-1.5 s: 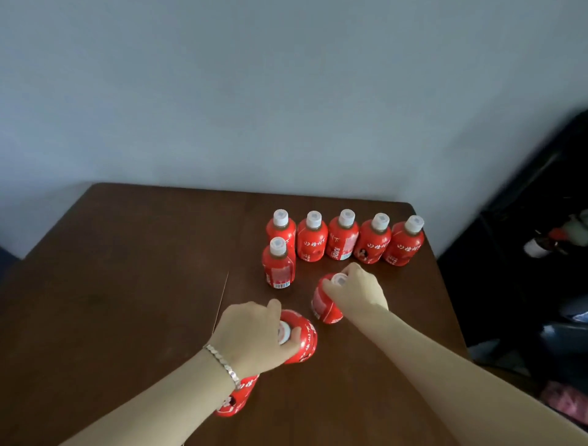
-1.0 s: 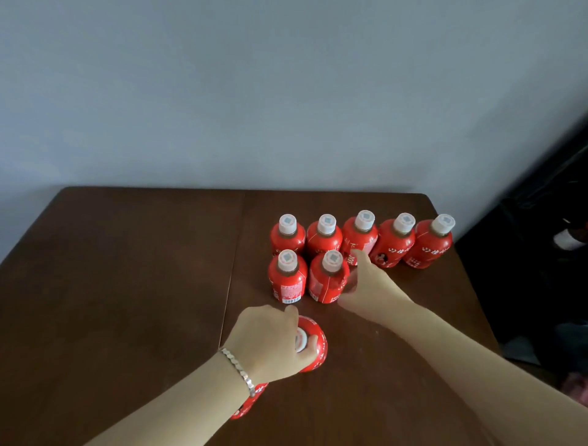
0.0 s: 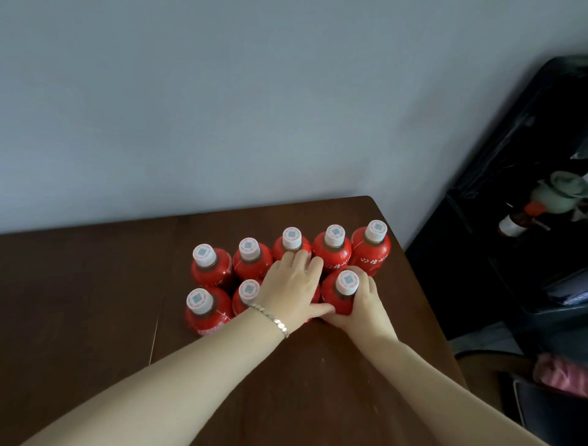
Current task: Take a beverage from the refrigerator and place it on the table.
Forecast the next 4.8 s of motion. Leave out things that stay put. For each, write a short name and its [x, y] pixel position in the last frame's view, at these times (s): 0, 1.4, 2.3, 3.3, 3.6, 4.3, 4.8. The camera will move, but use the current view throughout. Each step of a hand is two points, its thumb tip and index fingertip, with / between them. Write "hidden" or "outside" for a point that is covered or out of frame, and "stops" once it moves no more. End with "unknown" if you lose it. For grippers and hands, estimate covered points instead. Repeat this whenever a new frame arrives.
red juice bottle with white cap: [311, 299] [301, 316] [301, 316] [301, 316] hidden hidden hidden
left hand: [338, 295]/[320, 260] [355, 244]/[342, 236] [353, 283]/[340, 250] unknown
right hand: [315, 312]/[341, 265] [321, 303]/[341, 270] [361, 256]/[378, 224] unknown

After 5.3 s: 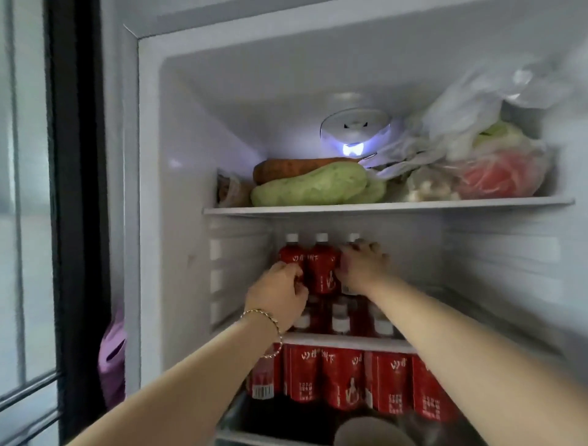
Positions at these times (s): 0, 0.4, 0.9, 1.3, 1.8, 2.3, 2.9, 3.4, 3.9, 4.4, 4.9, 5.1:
red juice bottle with white cap: [292, 256] [290, 253] [296, 283] [299, 279] hidden hidden hidden hidden hidden hidden hidden hidden
red juice bottle with white cap: [322, 265] [321, 267] [333, 267] [324, 272] [325, 284] [326, 280] hidden hidden hidden hidden hidden hidden
red juice bottle with white cap: [352, 267] [350, 276] [371, 278] [370, 284] [385, 307] [411, 348] hidden hidden hidden hidden hidden hidden
left hand: [302, 281]/[303, 271] [305, 267]/[305, 268] [307, 243]/[298, 234] [313, 248]/[304, 238] [307, 288]/[309, 258] [321, 284]/[301, 250] unknown
right hand: [334, 267]/[337, 247] [311, 241]/[316, 234] [330, 245]/[342, 231] [318, 258]/[327, 243] [331, 285]/[325, 262] [329, 274]/[317, 246] unknown

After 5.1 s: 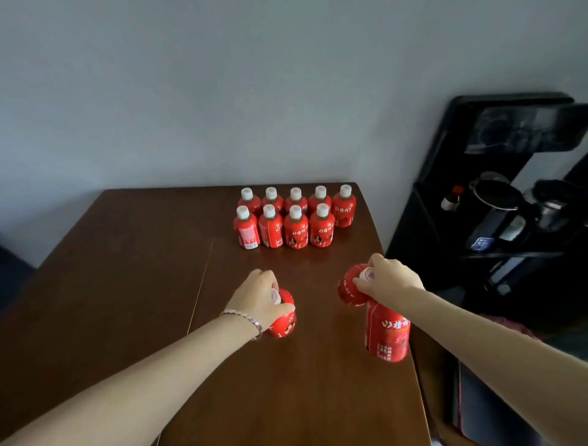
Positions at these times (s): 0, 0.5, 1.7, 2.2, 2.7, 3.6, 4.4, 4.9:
red juice bottle with white cap: [282, 315] [282, 246] [238, 237] [241, 239] [229, 238] hidden hidden hidden
red juice bottle with white cap: [355, 286] [344, 226] [346, 223] [346, 223] [346, 223] hidden hidden hidden
red juice bottle with white cap: [387, 329] [358, 235] [264, 233] [266, 238] [255, 236] hidden hidden hidden
left hand: [295, 302]/[280, 288] [288, 247]/[279, 239] [250, 250]/[240, 237] [248, 255]/[238, 256] [283, 269]/[280, 273] unknown
right hand: [353, 274]/[368, 264] [341, 210]/[352, 210] [259, 249]/[280, 229] [268, 264]/[280, 258] [299, 286]/[313, 277] unknown

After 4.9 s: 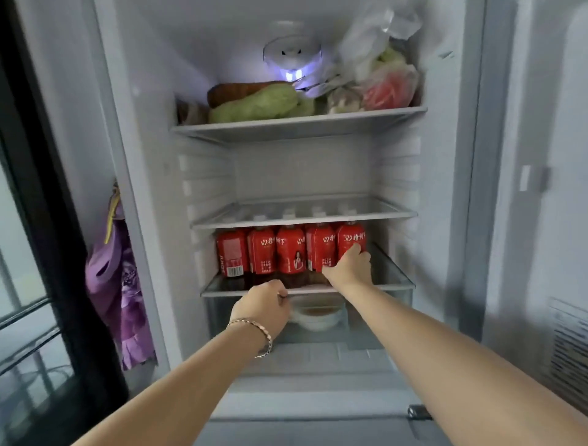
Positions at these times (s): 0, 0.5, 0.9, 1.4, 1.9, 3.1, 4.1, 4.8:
red juice bottle with white cap: [351, 241] [357, 250] [324, 264] [280, 285] [278, 279] [206, 337] [172, 374] hidden
red juice bottle with white cap: [322, 245] [322, 245] [322, 245] [322, 248] [338, 262] [259, 304] [231, 325] hidden
red juice bottle with white cap: [291, 247] [291, 247] [291, 247] [291, 247] [291, 247] [290, 250] [273, 301] hidden
left hand: [283, 294]/[288, 291] [297, 274]/[304, 269] [325, 251]/[318, 227] [283, 245]/[279, 251] [309, 238]/[282, 242] [256, 269]/[240, 278] [235, 289]/[211, 294] unknown
right hand: [322, 266]/[349, 248] [331, 254]/[367, 243] [289, 276]/[331, 251] [311, 237]/[330, 222] [311, 260]/[342, 236] [273, 246]/[296, 225] [248, 265]/[257, 267] unknown

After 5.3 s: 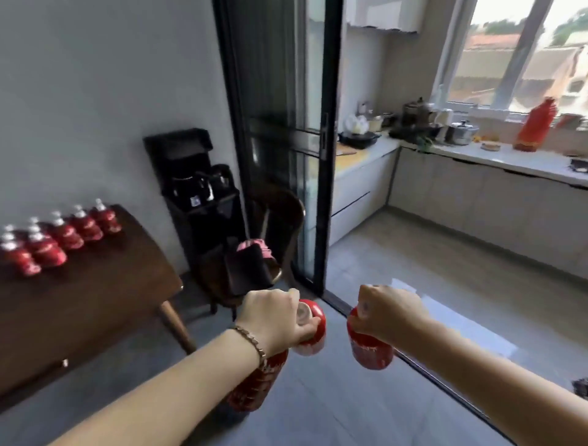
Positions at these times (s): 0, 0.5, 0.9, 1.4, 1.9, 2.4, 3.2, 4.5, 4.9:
red juice bottle with white cap: [257, 382] [54, 338] [3, 298] outside [7, 273] [72, 242] [94, 231] hidden hidden
red juice bottle with white cap: [310, 328] [95, 288] [28, 259] [6, 250] [35, 250] [92, 229] [111, 224] hidden hidden
red juice bottle with white cap: [369, 344] [141, 272] [80, 248] [58, 235] [55, 231] [59, 226] [59, 226] hidden hidden
left hand: [323, 313]/[297, 297] [104, 271]/[77, 279] [28, 248]/[7, 259] [13, 243]/outside [40, 245]/[27, 250] [91, 221]/[83, 222] [89, 247]/[89, 225] [185, 240]/[190, 244] [378, 385]/[387, 390]
right hand: [345, 305]/[358, 297] [126, 268]/[145, 257] [74, 245]/[90, 241] [62, 231]/[76, 231] [55, 227]/[68, 230] [91, 242]/[90, 230] [100, 230]/[116, 216] [198, 265]/[211, 268] outside

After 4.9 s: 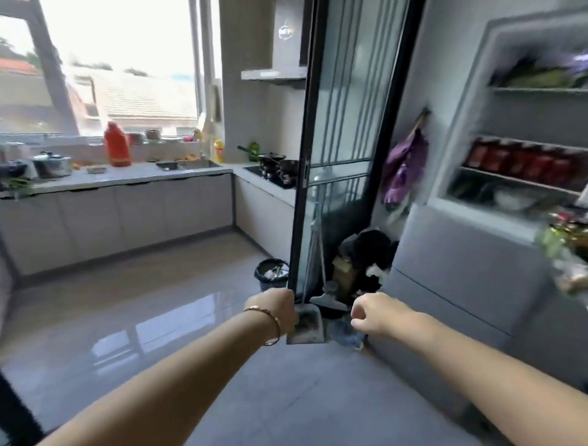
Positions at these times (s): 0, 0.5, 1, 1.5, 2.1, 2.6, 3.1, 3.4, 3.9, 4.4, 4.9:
red juice bottle with white cap: [496, 158] [496, 158] [496, 158] [495, 155] [481, 153] [473, 154] [463, 163] [470, 159] [478, 172] [475, 172] [472, 173]
red juice bottle with white cap: [478, 154] [478, 154] [478, 154] [478, 154] [480, 151] [481, 149] [487, 156] [490, 155] [505, 173] [503, 173] [499, 173]
red juice bottle with white cap: [560, 170] [560, 170] [560, 170] [560, 170] [560, 170] [560, 170] [560, 170] [560, 170] [558, 171] [551, 175] [535, 175]
left hand: [290, 305]/[288, 308] [427, 227]/[424, 229] [466, 178]/[467, 179] [478, 163]/[480, 160] [493, 143]/[487, 142] [484, 144]/[475, 144] [486, 150]/[473, 154] [496, 152]/[493, 150] [515, 162]/[505, 166] [513, 162]/[503, 166] [510, 163]/[499, 166]
right hand: [352, 321]/[352, 322] [463, 238]/[463, 241] [493, 189]/[500, 193] [484, 159]/[502, 158] [464, 160]/[483, 152] [471, 154]/[487, 150] [476, 157]/[493, 147] [481, 168]/[491, 151] [546, 162]/[562, 166] [531, 169]/[562, 164] [535, 153]/[543, 155]

